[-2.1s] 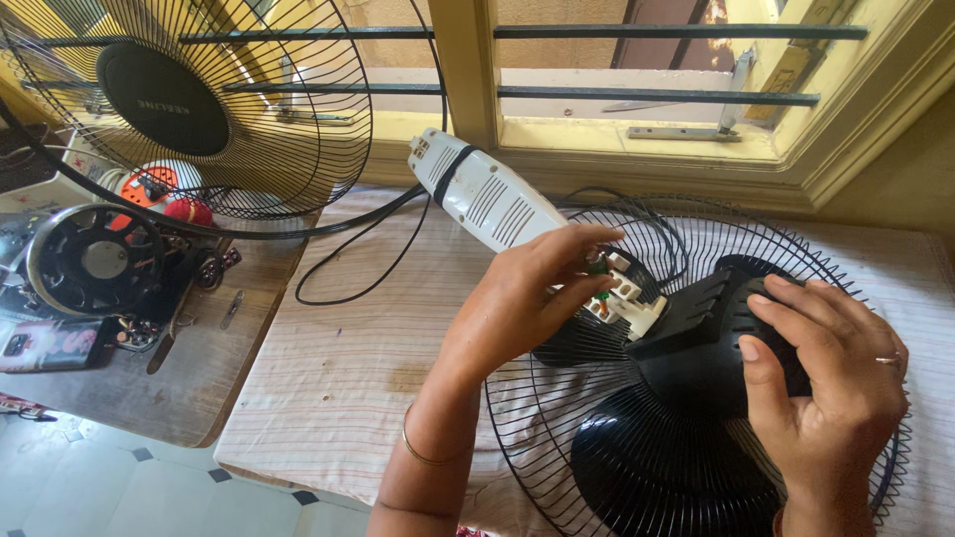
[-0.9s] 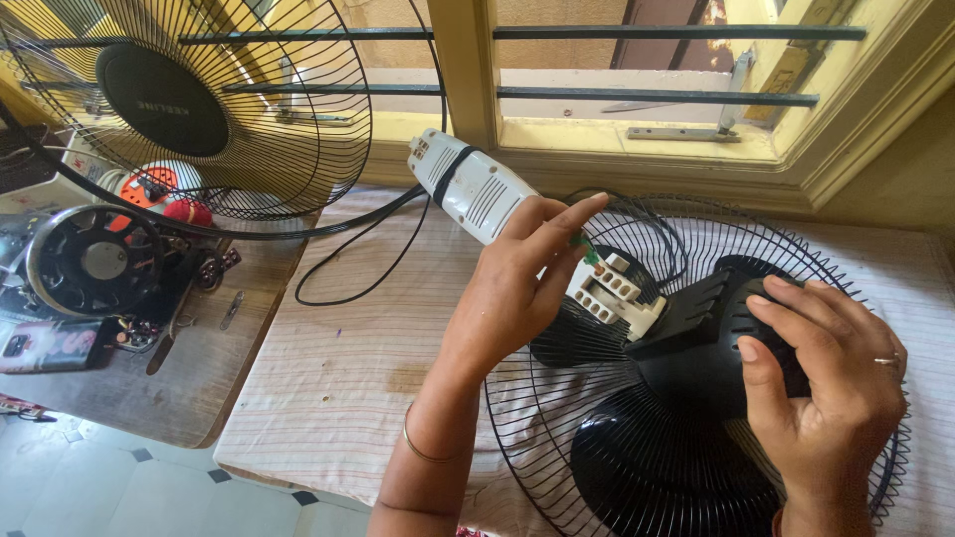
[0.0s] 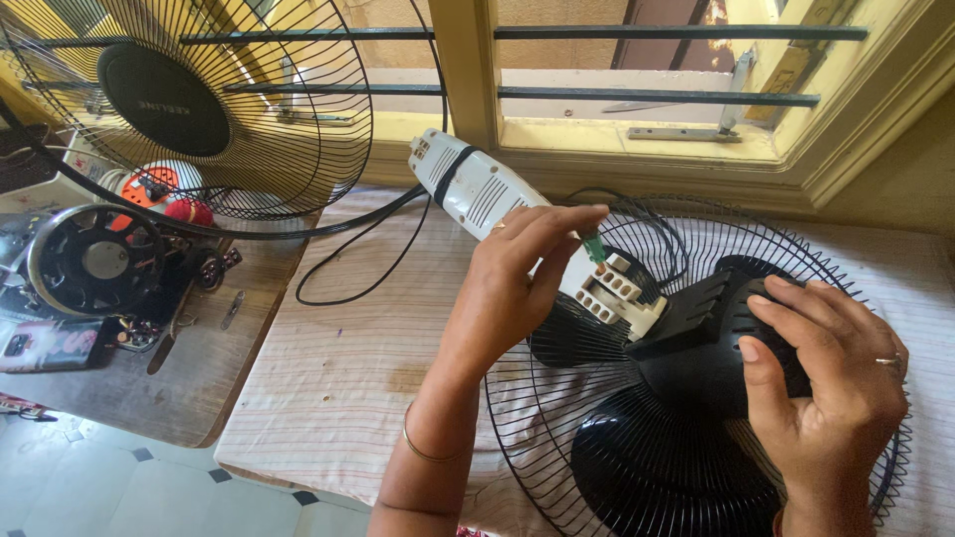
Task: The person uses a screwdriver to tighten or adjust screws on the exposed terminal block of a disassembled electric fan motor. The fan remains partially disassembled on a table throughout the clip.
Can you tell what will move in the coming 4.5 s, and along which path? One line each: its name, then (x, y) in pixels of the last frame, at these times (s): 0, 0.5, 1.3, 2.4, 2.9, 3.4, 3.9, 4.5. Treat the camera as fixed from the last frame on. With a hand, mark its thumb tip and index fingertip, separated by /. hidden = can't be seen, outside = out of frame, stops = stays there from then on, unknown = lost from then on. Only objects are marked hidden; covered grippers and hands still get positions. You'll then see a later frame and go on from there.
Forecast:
left hand: (576, 241)/(604, 205) (594, 249)/(604, 210) (581, 251)/(601, 224) (585, 238)/(593, 217) (569, 239)/(587, 224) (599, 240)/(578, 221) (593, 239)/(574, 233) (592, 247)/(588, 231)

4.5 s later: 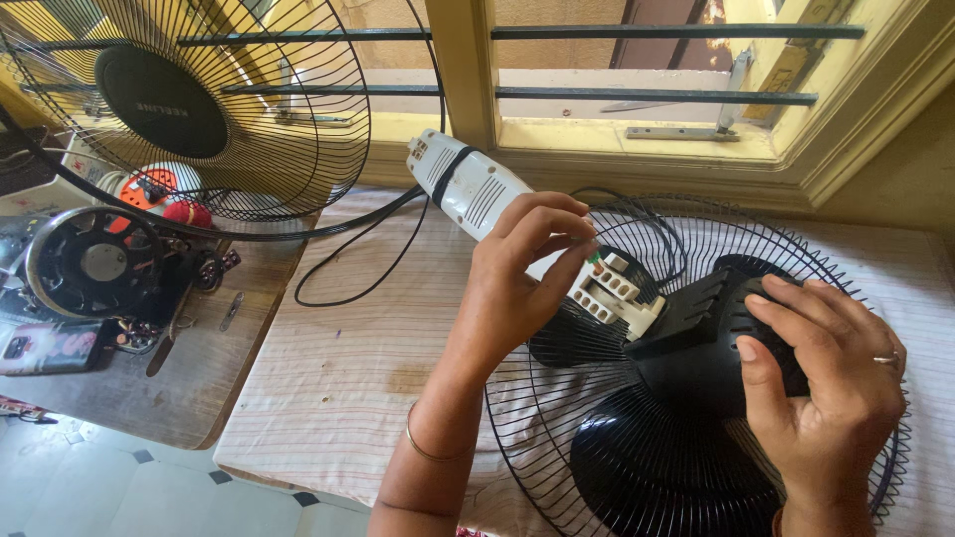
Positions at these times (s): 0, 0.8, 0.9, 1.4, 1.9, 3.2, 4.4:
left hand: (589, 247)/(585, 231) (582, 244)/(586, 218) (575, 239)/(589, 215) (593, 244)/(589, 223) (579, 239)/(593, 214) (576, 242)/(591, 204) (579, 242)/(599, 216)

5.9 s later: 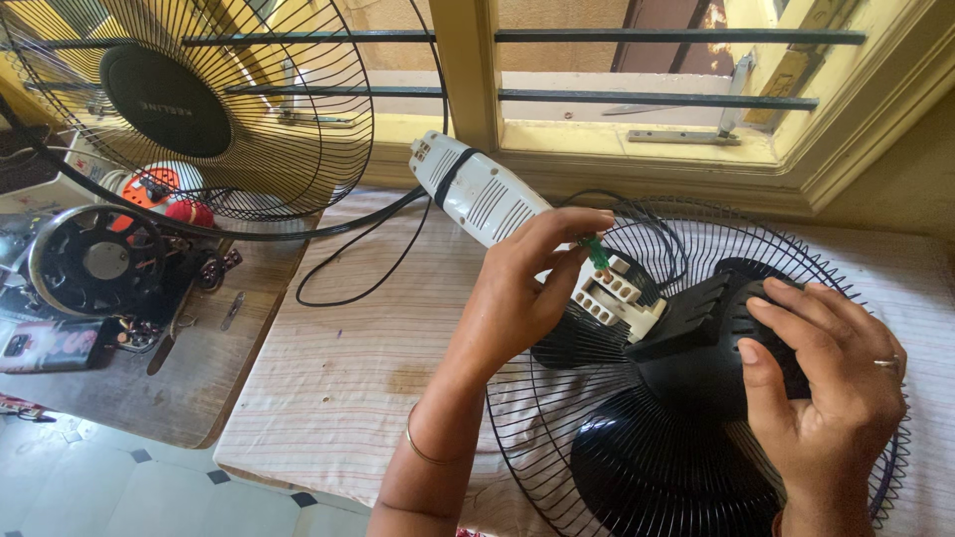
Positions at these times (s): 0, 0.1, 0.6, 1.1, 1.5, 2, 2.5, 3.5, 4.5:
green-handled screwdriver: (595, 252) (597, 252) (598, 261) (601, 259) (603, 261) (599, 265) (594, 257) (595, 261) (575, 265)
left hand: (582, 255)/(609, 216) (585, 254)/(614, 221) (600, 255)/(612, 230) (602, 267)/(621, 236) (596, 261)/(618, 233) (602, 261)/(614, 238) (582, 255)/(615, 228) (582, 253)/(609, 232) (597, 275)/(596, 245)

